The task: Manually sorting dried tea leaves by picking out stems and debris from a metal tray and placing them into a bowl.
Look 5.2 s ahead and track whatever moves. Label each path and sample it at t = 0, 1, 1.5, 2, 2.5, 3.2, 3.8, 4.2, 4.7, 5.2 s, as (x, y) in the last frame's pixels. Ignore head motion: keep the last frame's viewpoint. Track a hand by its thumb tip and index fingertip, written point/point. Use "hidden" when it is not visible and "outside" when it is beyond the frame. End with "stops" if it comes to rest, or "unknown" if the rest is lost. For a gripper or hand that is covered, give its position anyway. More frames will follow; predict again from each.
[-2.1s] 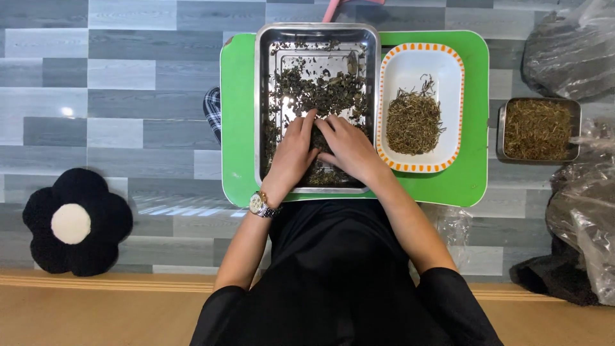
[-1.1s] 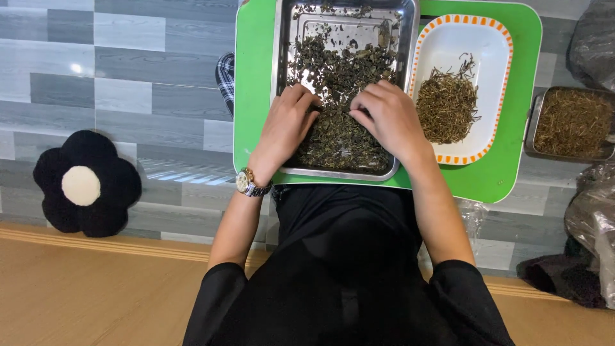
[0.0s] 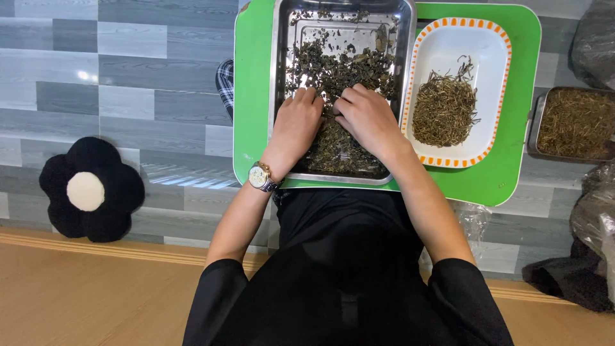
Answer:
left hand: (318, 119)/(317, 109) (333, 106)/(333, 103) (333, 98)/(330, 97) (320, 96)/(317, 95) (331, 124)/(331, 116) (330, 122)/(328, 121) (342, 127)/(340, 119) (345, 126)/(345, 116) (340, 124)/(342, 113) (322, 111)/(323, 107)
right hand: (340, 119)/(343, 113) (235, 247)/(239, 245) (243, 239)/(245, 239) (263, 255)/(265, 245) (282, 228)/(286, 218) (343, 156)/(344, 145) (346, 134)/(347, 123) (350, 125)/(350, 122) (350, 122)/(349, 122) (367, 119)/(366, 119)

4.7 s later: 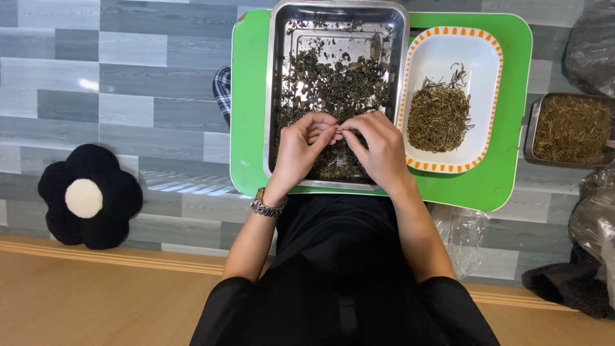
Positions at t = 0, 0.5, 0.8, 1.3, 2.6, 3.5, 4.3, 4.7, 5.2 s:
left hand: (334, 129)/(336, 119) (316, 117)/(317, 112) (322, 128)/(320, 125) (323, 128)/(321, 123) (322, 125)/(315, 123) (323, 124)/(320, 120) (325, 158)/(323, 130) (312, 146)/(315, 129) (335, 156)/(335, 138)
right hand: (344, 127)/(342, 127) (361, 124)/(360, 124) (364, 130)/(364, 130) (356, 134)/(357, 135) (381, 141)/(384, 140) (429, 124)/(433, 119) (337, 144)/(337, 120) (334, 141)/(332, 129) (368, 114)/(368, 108)

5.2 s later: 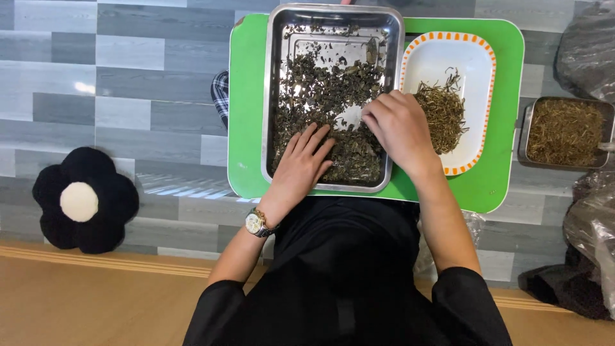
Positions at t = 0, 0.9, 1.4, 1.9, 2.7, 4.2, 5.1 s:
left hand: (332, 159)/(332, 141) (330, 157)/(328, 144) (330, 158)/(328, 144) (329, 157)/(327, 145) (329, 158)/(328, 145) (380, 159)/(374, 112) (340, 113)/(351, 99)
right hand: (364, 117)/(364, 112) (340, 117)/(343, 117) (343, 113)/(342, 116) (350, 113)/(354, 114) (349, 117)/(347, 114) (422, 128)/(421, 123) (421, 127)/(420, 126)

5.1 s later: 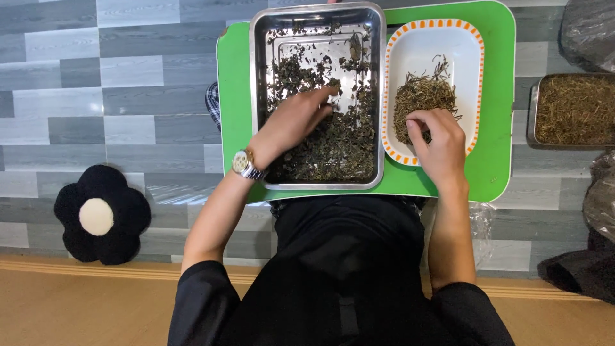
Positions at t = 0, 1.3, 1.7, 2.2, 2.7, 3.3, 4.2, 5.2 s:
left hand: (327, 112)/(337, 97) (317, 141)/(328, 134) (319, 140)/(321, 118) (317, 140)/(314, 116) (318, 137)/(322, 120) (300, 111)/(305, 93) (326, 152)/(334, 142) (303, 118)/(312, 106)
right hand: (411, 119)/(409, 118) (400, 124)/(399, 122) (324, 137)/(325, 121) (319, 134)/(316, 133) (319, 133)/(321, 135) (398, 118)/(398, 118) (412, 122)/(417, 120) (358, 137)/(360, 134)

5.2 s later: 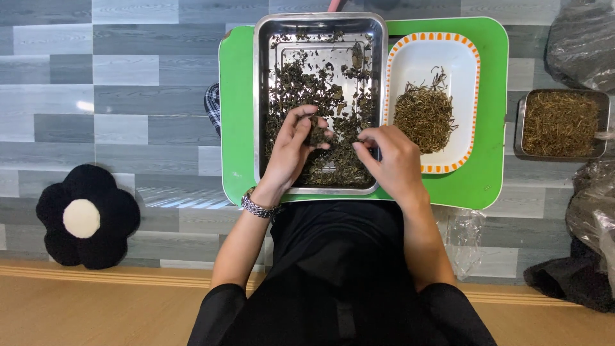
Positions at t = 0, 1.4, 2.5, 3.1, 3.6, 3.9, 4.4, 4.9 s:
left hand: (305, 120)/(314, 109) (285, 122)/(319, 106) (288, 123)/(323, 107) (287, 123)/(320, 106) (287, 122)/(316, 104) (315, 131)/(324, 107) (333, 136)/(333, 135) (332, 144)/(329, 147)
right hand: (359, 141)/(361, 138) (322, 135)/(323, 131) (324, 133)/(326, 133) (328, 133)/(329, 131) (329, 130)/(331, 130) (335, 128)/(338, 130) (337, 133)/(338, 136) (335, 144)/(334, 143)

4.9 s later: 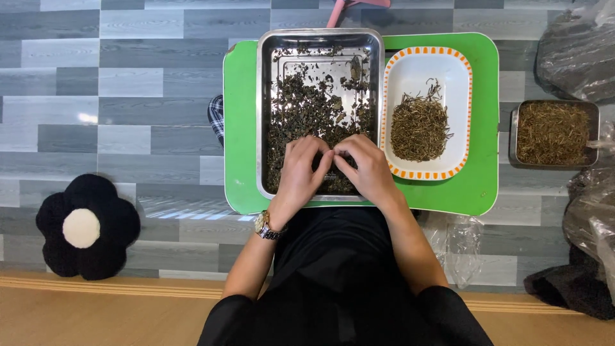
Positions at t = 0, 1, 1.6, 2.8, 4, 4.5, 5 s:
left hand: (333, 153)/(330, 156) (318, 161)/(329, 157) (316, 113)/(320, 111) (331, 132)/(340, 121) (344, 164)/(340, 165) (315, 132)/(316, 132) (319, 144)/(318, 137)
right hand: (335, 153)/(334, 152) (419, 139)/(423, 152) (415, 140)/(418, 151) (407, 142)/(410, 150) (353, 161)/(354, 161) (417, 143)/(422, 141) (408, 145)/(413, 145)

